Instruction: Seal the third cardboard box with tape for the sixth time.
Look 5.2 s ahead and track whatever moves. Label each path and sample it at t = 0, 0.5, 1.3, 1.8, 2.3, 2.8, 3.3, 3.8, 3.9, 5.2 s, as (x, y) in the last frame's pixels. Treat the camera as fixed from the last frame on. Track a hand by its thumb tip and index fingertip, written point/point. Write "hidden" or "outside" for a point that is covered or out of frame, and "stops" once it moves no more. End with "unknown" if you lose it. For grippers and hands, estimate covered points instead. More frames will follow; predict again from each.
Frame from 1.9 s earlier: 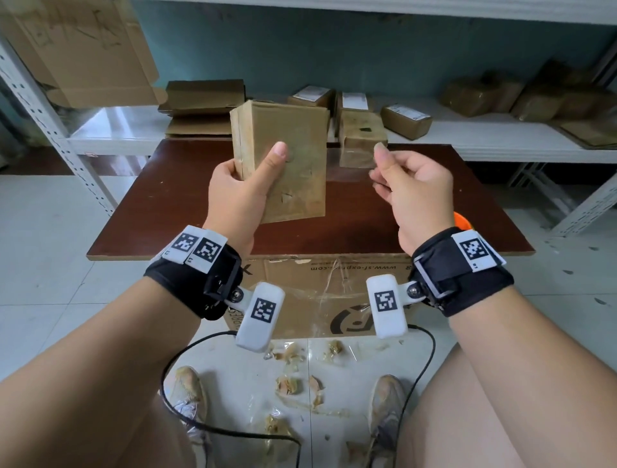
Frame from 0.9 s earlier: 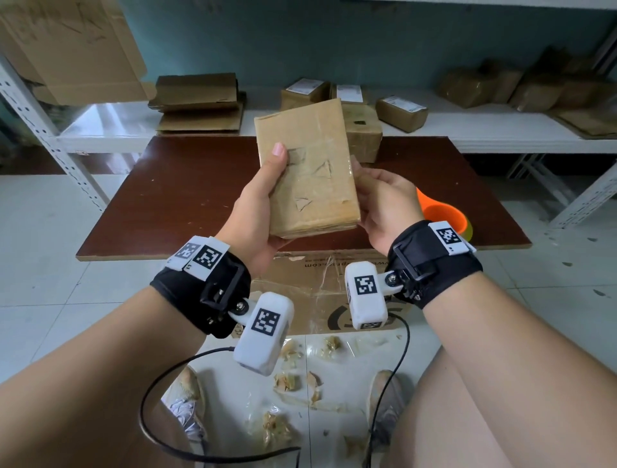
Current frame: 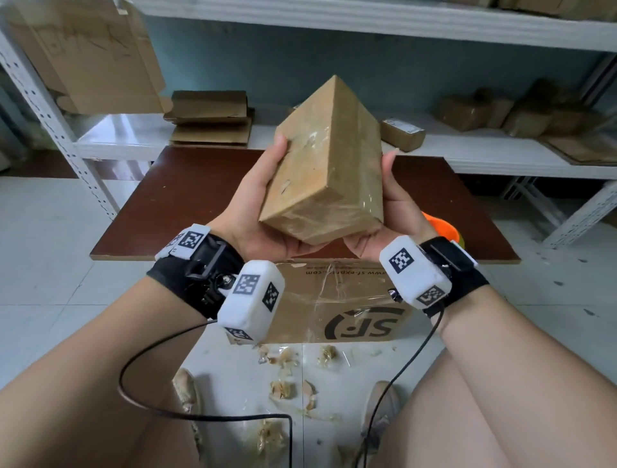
small taped cardboard box: (325, 162) (312, 188) (310, 203) (289, 205) (293, 190) (316, 181) (288, 178) (311, 186) (310, 186) (277, 205)
left hand: (289, 141)/(328, 186) (305, 153)/(311, 187) (305, 171)/(300, 190) (278, 168)/(281, 204) (267, 165)/(279, 176) (285, 145)/(288, 167) (282, 160)/(286, 171) (325, 198)/(306, 207) (331, 210)/(304, 187) (275, 156)/(271, 194)
right hand: (373, 149)/(324, 177) (345, 167)/(330, 170) (341, 171)/(325, 191) (278, 216)/(300, 206) (293, 199)/(315, 174) (305, 183)/(327, 178) (295, 191)/(319, 160) (355, 161)/(342, 200) (361, 157)/(351, 204) (303, 224)/(309, 195)

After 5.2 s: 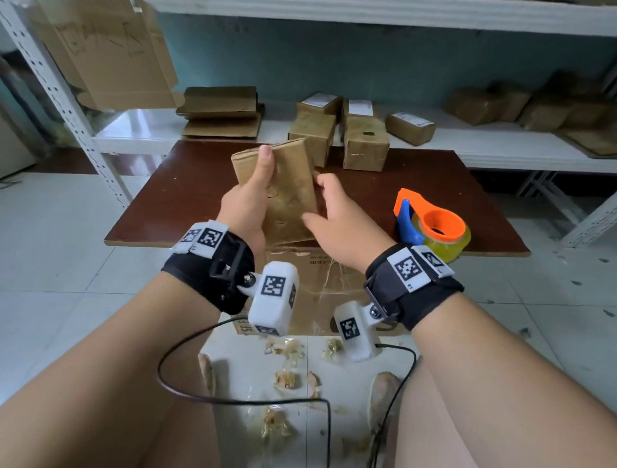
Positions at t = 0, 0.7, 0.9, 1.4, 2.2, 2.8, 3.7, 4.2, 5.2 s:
small taped cardboard box: (280, 190) (310, 183) (319, 176) (308, 184) (318, 176) (319, 173) (326, 188) (323, 193) (333, 173)
left hand: (276, 140)/(275, 181) (314, 166)/(308, 178) (297, 160)/(307, 166) (305, 160)/(288, 180) (309, 153)/(302, 202) (315, 170)/(300, 187) (332, 210)/(313, 185) (331, 219)/(301, 203) (308, 166)/(309, 168)
right hand: (304, 209)/(311, 181) (306, 191)/(343, 170) (324, 159)/(348, 160) (327, 160)/(322, 164) (325, 171)/(335, 184) (357, 151)/(369, 197) (340, 153)/(355, 189) (316, 174)/(349, 196) (352, 159)/(357, 152)

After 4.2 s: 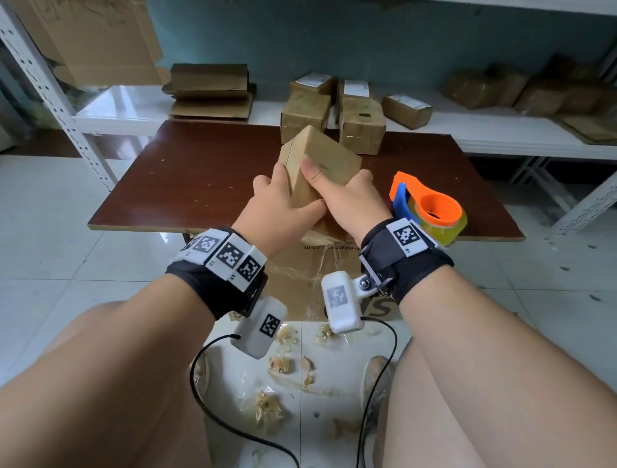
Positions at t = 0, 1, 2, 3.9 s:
small taped cardboard box: (318, 174) (328, 152) (301, 164) (237, 112)
left hand: (326, 201)/(294, 184) (302, 143)/(303, 147) (284, 151)/(286, 175) (227, 112)/(229, 108)
right hand: (310, 153)/(345, 178) (348, 137)/(354, 131) (310, 168)/(310, 152) (260, 89)/(247, 112)

